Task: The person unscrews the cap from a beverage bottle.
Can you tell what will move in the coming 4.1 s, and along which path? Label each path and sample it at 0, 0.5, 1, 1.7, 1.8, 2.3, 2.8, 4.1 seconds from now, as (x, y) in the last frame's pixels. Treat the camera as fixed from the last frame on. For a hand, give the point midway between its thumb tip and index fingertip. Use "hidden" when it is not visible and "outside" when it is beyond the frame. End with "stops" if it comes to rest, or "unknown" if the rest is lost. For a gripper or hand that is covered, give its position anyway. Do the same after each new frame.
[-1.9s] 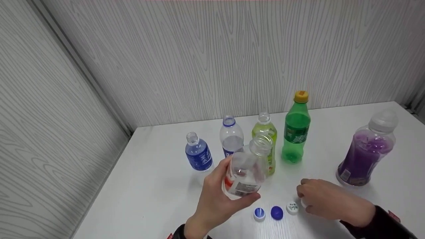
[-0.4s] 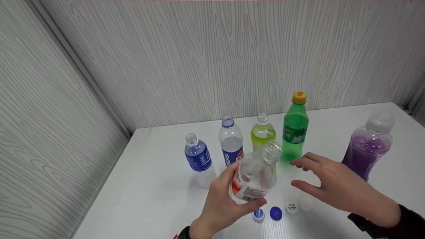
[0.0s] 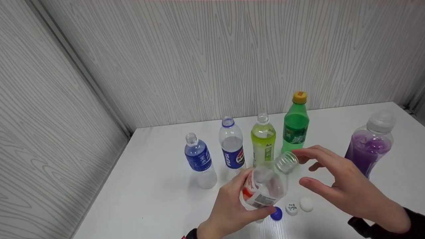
clear bottle with red and white label: (262, 189) (270, 194) (263, 190) (213, 178) (209, 179) (197, 181) stops
left hand: (266, 182) (272, 188) (264, 184) (214, 173) (209, 173) (196, 173) (195, 174) (182, 165)
right hand: (291, 163) (287, 169) (274, 168) (209, 158) (203, 158) (187, 160) (185, 159) (209, 155)

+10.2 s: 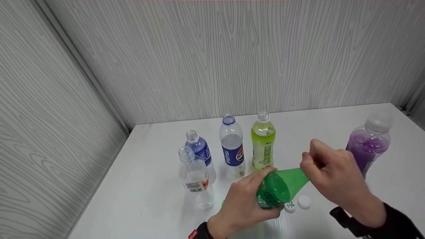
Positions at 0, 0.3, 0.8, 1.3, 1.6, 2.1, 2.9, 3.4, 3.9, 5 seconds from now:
green Sprite bottle: (277, 189) (278, 193) (280, 204) (277, 189) (278, 191) (281, 204) (279, 194) (279, 200) (280, 194) (278, 196)
left hand: (276, 183) (280, 187) (286, 199) (278, 184) (280, 185) (288, 201) (283, 187) (286, 195) (283, 188) (284, 191)
right hand: (309, 160) (310, 161) (318, 175) (305, 156) (310, 158) (316, 171) (306, 161) (310, 171) (302, 155) (297, 165)

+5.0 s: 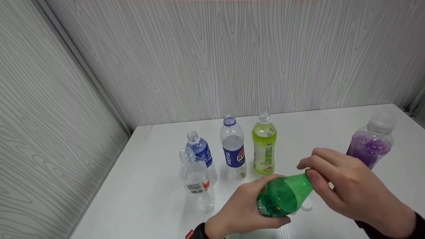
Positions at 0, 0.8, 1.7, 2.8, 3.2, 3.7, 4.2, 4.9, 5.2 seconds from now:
green Sprite bottle: (279, 198) (279, 193) (279, 192) (280, 199) (279, 193) (278, 193) (273, 186) (262, 178) (261, 177)
yellow bottle cap: hidden (322, 170) (316, 170) (325, 177) (318, 168) hidden hidden (325, 175) (324, 182)
left hand: (286, 193) (283, 188) (283, 188) (288, 194) (284, 187) (284, 188) (277, 180) (266, 170) (266, 170)
right hand: (299, 167) (299, 162) (304, 153) (300, 168) (301, 156) (303, 160) (311, 148) (314, 175) (315, 184)

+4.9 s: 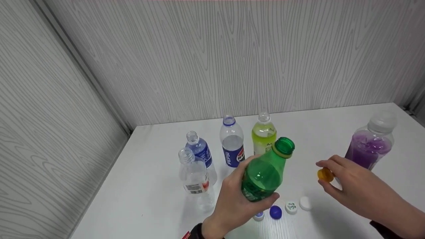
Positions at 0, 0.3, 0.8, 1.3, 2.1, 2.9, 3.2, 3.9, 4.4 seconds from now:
green Sprite bottle: (262, 178) (261, 177) (260, 177) (260, 177) (260, 177) (268, 182) (271, 184) (273, 185) (252, 173)
yellow bottle cap: (325, 175) (324, 182) (321, 195) (319, 201) (320, 201) (322, 203) (322, 203) hidden hidden
left hand: (266, 170) (266, 170) (265, 169) (264, 169) (265, 169) (272, 174) (275, 177) (276, 178) (254, 165)
right hand: (314, 175) (315, 184) (313, 196) (312, 200) (312, 201) (305, 171) (301, 170) (286, 166) (255, 150)

